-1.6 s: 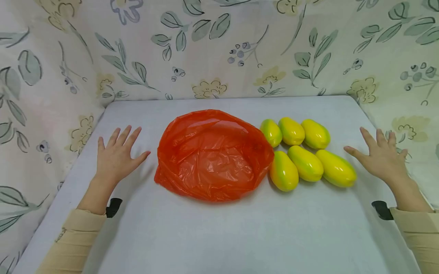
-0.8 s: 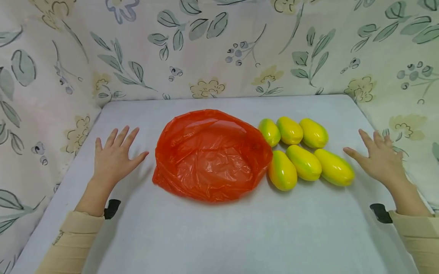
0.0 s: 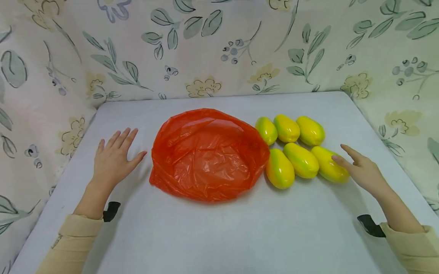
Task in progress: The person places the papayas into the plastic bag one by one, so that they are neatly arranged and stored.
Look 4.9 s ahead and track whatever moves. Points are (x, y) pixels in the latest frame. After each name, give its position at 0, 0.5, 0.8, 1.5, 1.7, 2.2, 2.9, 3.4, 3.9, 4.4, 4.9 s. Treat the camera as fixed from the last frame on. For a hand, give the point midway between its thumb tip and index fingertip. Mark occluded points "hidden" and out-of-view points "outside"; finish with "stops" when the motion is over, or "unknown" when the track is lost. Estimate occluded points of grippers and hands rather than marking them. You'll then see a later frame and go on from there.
yellow papaya: (330, 164) (330, 164) (330, 164) (330, 164) (330, 164) (330, 164) (331, 165) (339, 154) (320, 143) (281, 140) (235, 146)
left hand: (138, 141) (144, 142) (148, 143) (154, 148) (153, 148) (152, 148) (152, 148) (153, 149) (154, 150) stops
right hand: (340, 150) (337, 155) (337, 156) (340, 153) (339, 152) (335, 154) (337, 156) (348, 145) (328, 133) (285, 128) (237, 134)

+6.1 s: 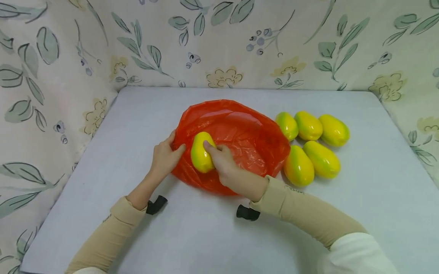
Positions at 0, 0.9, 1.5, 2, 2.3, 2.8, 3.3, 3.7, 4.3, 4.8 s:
right hand: (209, 144) (206, 149) (208, 148) (213, 142) (219, 140) (254, 147) (306, 141) (335, 143) (329, 146) (326, 150)

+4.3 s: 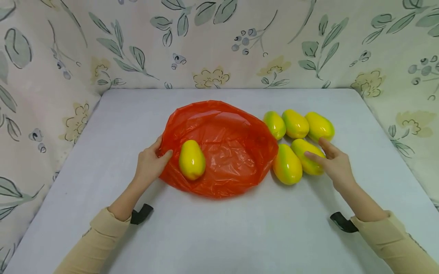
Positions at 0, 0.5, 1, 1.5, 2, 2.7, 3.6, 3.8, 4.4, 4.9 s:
yellow papaya with green streak: (308, 157) (308, 157) (309, 158) (316, 155) (317, 148) (288, 143) (229, 158) (228, 157) (221, 161) (218, 164)
right hand: (315, 144) (312, 148) (312, 150) (321, 147) (320, 140) (291, 135) (229, 149) (228, 148) (221, 152) (219, 156)

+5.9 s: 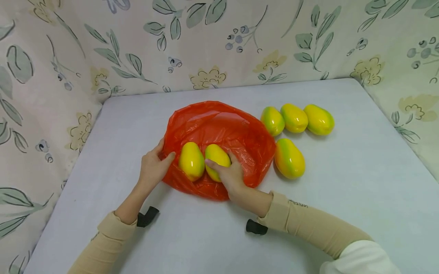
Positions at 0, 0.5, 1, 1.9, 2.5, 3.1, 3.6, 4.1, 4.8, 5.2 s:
yellow-orange papaya with green streak: (289, 158) (289, 158) (289, 158) (289, 158) (289, 158) (288, 158) (288, 158) (290, 157) (293, 149) (293, 142)
right hand: (218, 154) (223, 148) (253, 144) (304, 137) (297, 145) (294, 148) (291, 150) (295, 148) (297, 139) (296, 132)

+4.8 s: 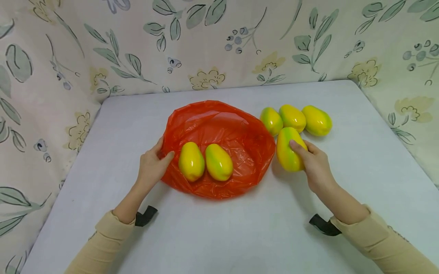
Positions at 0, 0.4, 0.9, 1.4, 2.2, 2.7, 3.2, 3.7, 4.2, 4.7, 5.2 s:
yellow-orange papaya with green streak: (292, 149) (292, 142) (284, 137) (267, 140) (244, 149) (245, 151) (244, 154) (243, 158) stops
right hand: (295, 140) (295, 132) (286, 126) (268, 129) (245, 139) (245, 142) (246, 146) (245, 150) stops

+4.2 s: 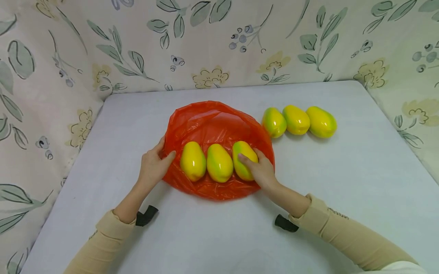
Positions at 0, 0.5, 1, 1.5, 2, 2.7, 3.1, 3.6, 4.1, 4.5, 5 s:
right hand: (247, 152) (246, 153) (248, 151) (252, 147) (255, 148) (270, 140) (283, 135) (313, 125) (333, 117) (337, 112) (334, 113)

